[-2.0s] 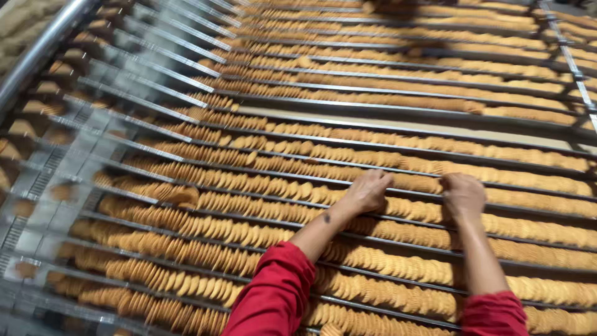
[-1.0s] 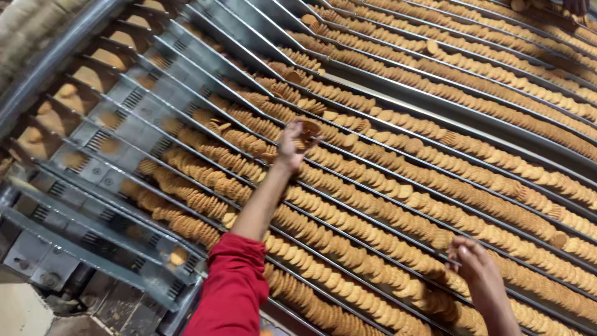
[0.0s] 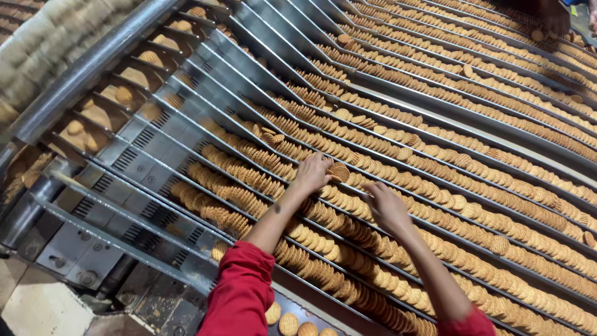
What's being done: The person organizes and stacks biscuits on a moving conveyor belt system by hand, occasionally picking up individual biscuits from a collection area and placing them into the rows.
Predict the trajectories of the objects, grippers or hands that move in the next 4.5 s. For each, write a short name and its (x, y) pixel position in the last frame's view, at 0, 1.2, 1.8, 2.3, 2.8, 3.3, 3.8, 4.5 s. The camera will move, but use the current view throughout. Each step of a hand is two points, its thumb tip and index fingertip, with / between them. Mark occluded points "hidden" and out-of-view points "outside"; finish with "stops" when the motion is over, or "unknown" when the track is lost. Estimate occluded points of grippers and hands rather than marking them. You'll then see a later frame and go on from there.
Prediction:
small bunch of ridged biscuits: (336, 173) (351, 179) hidden hidden hidden hidden hidden hidden
handful of golden biscuits: hidden hidden hidden hidden hidden hidden (307, 135) (307, 266)
stack of round ridged biscuits: hidden hidden hidden hidden hidden (396, 145) (397, 117) (362, 183)
left hand: (327, 175)/(330, 167) (343, 176)/(339, 175) (302, 108)/(303, 97) (300, 104)/(292, 97) (337, 135)/(333, 131) (344, 133)/(344, 132) (310, 141)/(309, 131) (306, 267)/(313, 251)
right hand: (363, 196)/(363, 189) (359, 185)/(382, 197) (415, 227)/(415, 212) (427, 267)/(418, 250) (405, 184)/(402, 178) (396, 147)/(400, 147) (399, 119)/(403, 107) (357, 186)/(357, 176)

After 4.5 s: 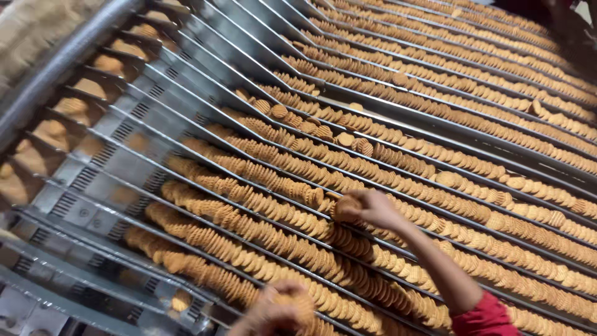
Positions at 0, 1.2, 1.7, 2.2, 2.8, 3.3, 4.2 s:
handful of golden biscuits: (294, 308) outside hidden hidden hidden hidden hidden
stack of round ridged biscuits: (348, 207) (369, 201) (379, 212) outside outside outside outside
left hand: (292, 311)/(300, 289) outside outside/(298, 320) outside outside outside (445, 322)/(466, 320)
right hand: (342, 212)/(342, 198) (360, 219)/(373, 191) (373, 226)/(382, 210) outside outside outside outside

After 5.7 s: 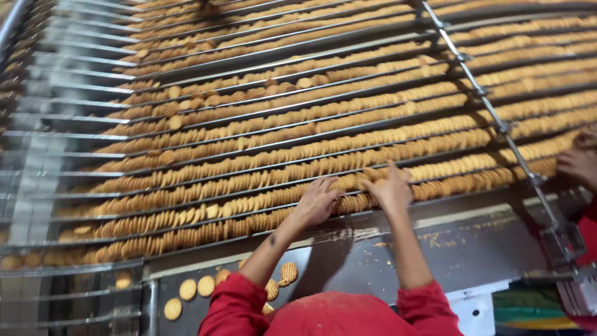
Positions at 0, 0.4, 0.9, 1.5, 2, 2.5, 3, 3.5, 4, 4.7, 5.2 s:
bunch of dark brown biscuits: hidden hidden hidden hidden (312, 82) (320, 88) (321, 89) (314, 86) (318, 80) (318, 68) (267, 210)
left hand: (330, 204)/(341, 193) (274, 278)/(271, 266) (286, 275)/(270, 257) (262, 256)/(256, 244) (286, 140)/(278, 126) (296, 95)/(290, 97) (306, 99)/(296, 98) (304, 96)/(295, 91) (314, 95)/(311, 74) (307, 83)/(309, 58) (250, 223)/(246, 204)
right hand: (363, 184)/(390, 162) (385, 171)/(389, 166) (348, 191)/(348, 186) (289, 249)/(286, 239) (351, 91)/(353, 78) (343, 75)/(352, 75) (331, 85)/(341, 75) (322, 79)/(335, 73) (317, 93)/(319, 73) (316, 87)/(320, 64) (275, 223)/(268, 194)

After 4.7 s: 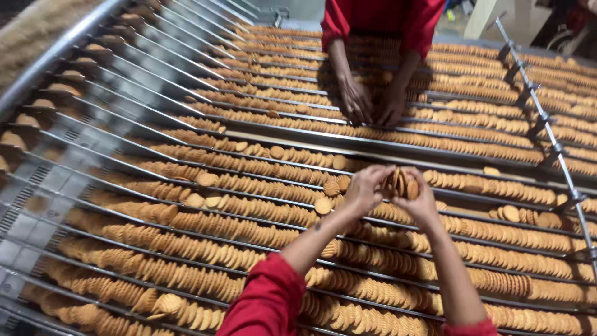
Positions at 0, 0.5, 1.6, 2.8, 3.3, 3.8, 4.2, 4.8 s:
bunch of dark brown biscuits: (400, 184) outside hidden hidden hidden hidden hidden hidden
handful of round biscuits: hidden hidden hidden (309, 227) (354, 206) (402, 185) (434, 191) (409, 191)
few ridged biscuits: hidden hidden hidden (396, 235) (434, 189) (462, 184) (459, 181) (469, 195)
left hand: (380, 194)/(394, 170) outside outside (310, 233)/(307, 220) (359, 204)/(351, 202) (411, 177)/(405, 166) (436, 194)/(443, 181) (416, 186)/(414, 181)
right hand: (390, 203)/(402, 177) outside/(291, 324) outside (394, 239)/(399, 239) (431, 194)/(442, 187) (465, 194)/(462, 183) (462, 201)/(455, 173) (466, 200)/(476, 188)

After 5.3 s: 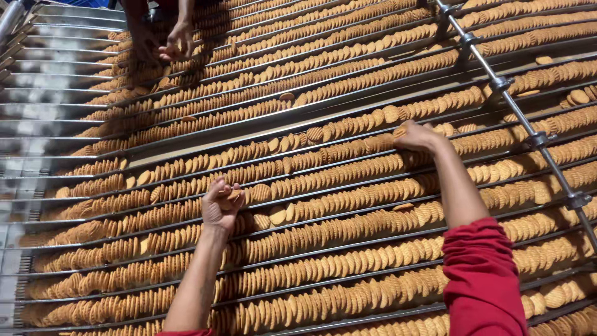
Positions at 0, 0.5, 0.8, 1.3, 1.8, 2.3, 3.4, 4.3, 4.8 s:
handful of round biscuits: (231, 195) (265, 192) (279, 188) (286, 188) (282, 183) (268, 194) (290, 199) outside outside
few ridged biscuits: (401, 133) (400, 132) (423, 137) (429, 124) (437, 122) hidden hidden hidden hidden
left hand: (226, 183)/(223, 180) (267, 193)/(263, 184) (285, 192)/(280, 181) (286, 196)/(282, 190) (287, 188)/(284, 175) (259, 187)/(260, 177) (294, 199)/(294, 198) outside outside
right hand: (396, 143)/(408, 128) (397, 137)/(415, 123) (414, 137)/(430, 130) (417, 130)/(435, 115) (423, 130)/(444, 113) (426, 130)/(439, 113) (349, 178)/(361, 177) (342, 260)/(341, 259) outside

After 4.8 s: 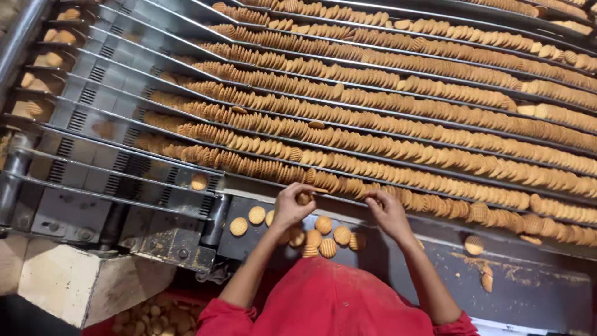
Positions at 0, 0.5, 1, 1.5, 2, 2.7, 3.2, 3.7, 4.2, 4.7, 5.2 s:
stack of golden round biscuits: hidden hidden hidden (312, 263) (314, 224) (338, 222) (271, 239) (264, 215) (338, 192) (341, 216) (313, 226)
left hand: (312, 199)/(309, 192) (313, 183)/(310, 182) (317, 233)/(313, 231) (315, 280)/(325, 266) (306, 218)/(318, 209) (330, 210)/(338, 200) (259, 231)/(265, 220) (264, 205)/(262, 197) (329, 191)/(330, 184) (334, 197)/(340, 199) (307, 208)/(326, 177)
right hand: (368, 197)/(366, 192) (466, 214)/(477, 203) (531, 211)/(536, 199) (542, 198)/(539, 196) (548, 161)/(559, 157) (431, 146)/(428, 143) (400, 114)/(401, 108) (334, 107)/(339, 99) (351, 178)/(345, 177) (349, 203)/(337, 196) (307, 244)/(311, 200)

